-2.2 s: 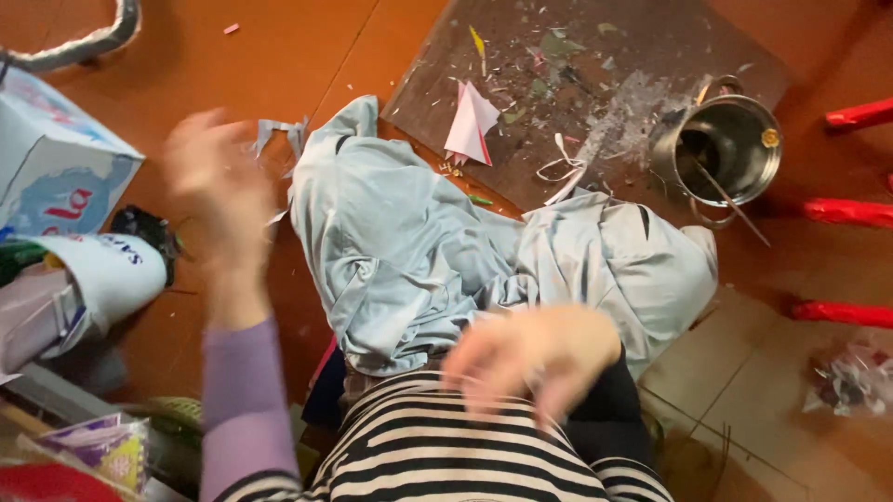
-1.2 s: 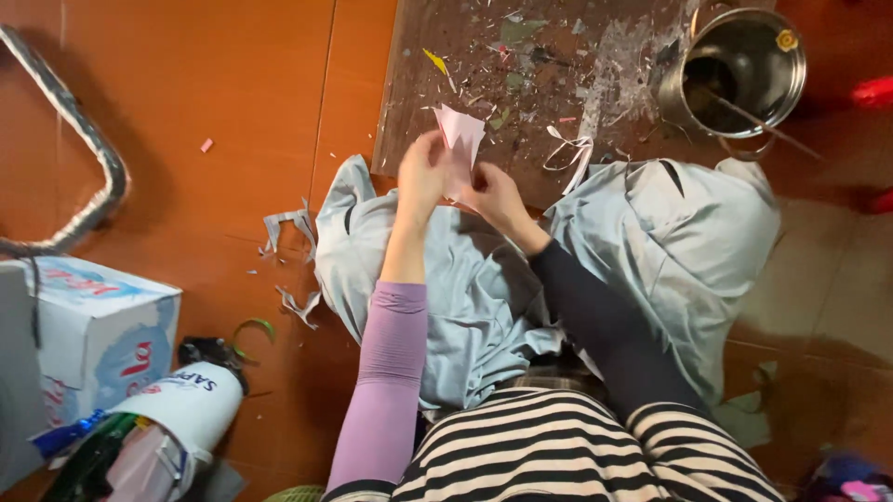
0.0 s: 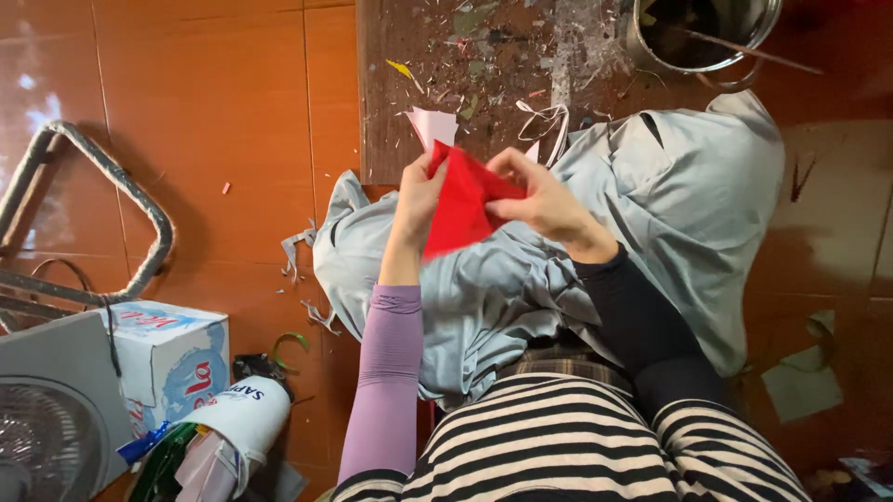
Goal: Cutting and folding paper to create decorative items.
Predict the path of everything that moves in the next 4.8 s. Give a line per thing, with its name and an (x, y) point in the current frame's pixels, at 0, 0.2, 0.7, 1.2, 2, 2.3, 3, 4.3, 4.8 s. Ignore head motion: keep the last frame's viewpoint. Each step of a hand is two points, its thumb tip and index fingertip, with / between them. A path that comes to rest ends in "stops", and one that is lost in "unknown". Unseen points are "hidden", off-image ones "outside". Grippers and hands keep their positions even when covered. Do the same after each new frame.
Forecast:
red paper sheet with white back: (462, 199) (467, 197) (472, 206) (466, 171) stops
left hand: (447, 159)/(459, 154) (462, 170)/(475, 169) (469, 185)/(470, 152) (436, 162)/(463, 151) (459, 169)/(462, 161) (460, 169)/(461, 162) stops
right hand: (491, 202)/(492, 183) (491, 201)/(480, 170) (497, 180)/(490, 159) (502, 175)/(501, 171) (511, 158)/(508, 156) (512, 155)/(509, 156) (512, 158)/(511, 152) (510, 158)/(507, 152) (512, 161)/(511, 159)

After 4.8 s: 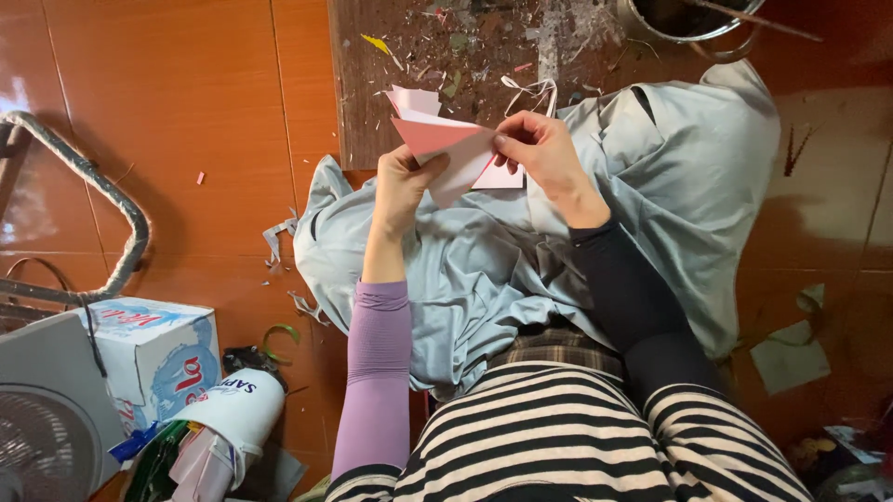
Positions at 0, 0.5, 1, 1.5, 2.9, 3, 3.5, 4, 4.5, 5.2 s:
red paper sheet with white back: (448, 152) (453, 193) (465, 187) (463, 198) (465, 179) (465, 179) (481, 150) (473, 139) (448, 152) (471, 163)
left hand: (444, 158)/(446, 145) (422, 198)/(442, 181) (430, 196)/(450, 184) (469, 166)/(475, 167) (461, 151)/(462, 142) (460, 147)/(461, 139) (456, 152)/(460, 140) (438, 143)/(445, 134) (433, 165)/(443, 146) (477, 166)/(489, 171)
right hand: (498, 140)/(497, 138) (508, 162)/(503, 162) (512, 161)/(504, 161) (507, 164)/(491, 164) (493, 103)/(485, 108) (495, 105)/(487, 111) (494, 98)/(498, 97) (499, 90)/(502, 90) (488, 128)/(481, 124) (485, 140)/(468, 122)

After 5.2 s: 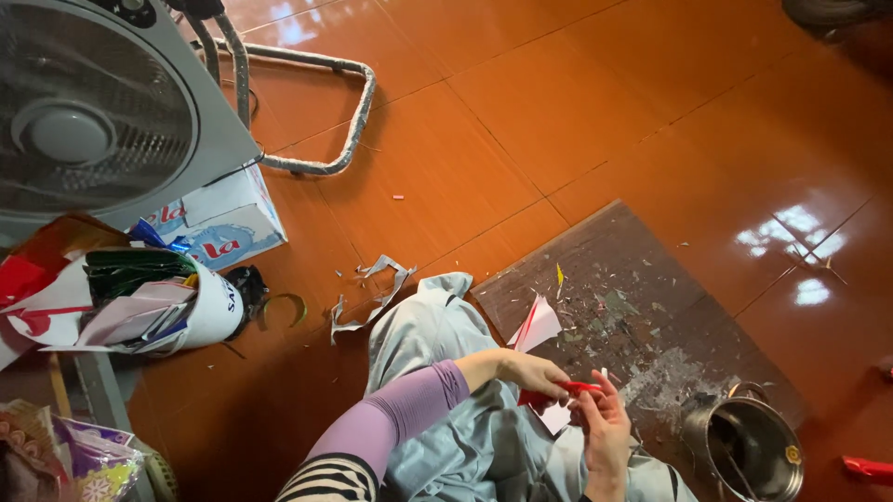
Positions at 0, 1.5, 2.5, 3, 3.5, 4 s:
red paper sheet with white back: (561, 392) (560, 402) (560, 411) (570, 395) (559, 365) (551, 370)
left hand: (566, 398)/(560, 408) (572, 397)/(556, 411) (544, 405)/(542, 404) (550, 393)/(551, 394) (554, 364)/(556, 371) (545, 362)/(550, 367)
right hand: (583, 394)/(586, 377) (621, 396)/(616, 394) (593, 406)/(590, 410) (588, 395)/(588, 395) (556, 392)/(562, 388) (565, 392)/(562, 385)

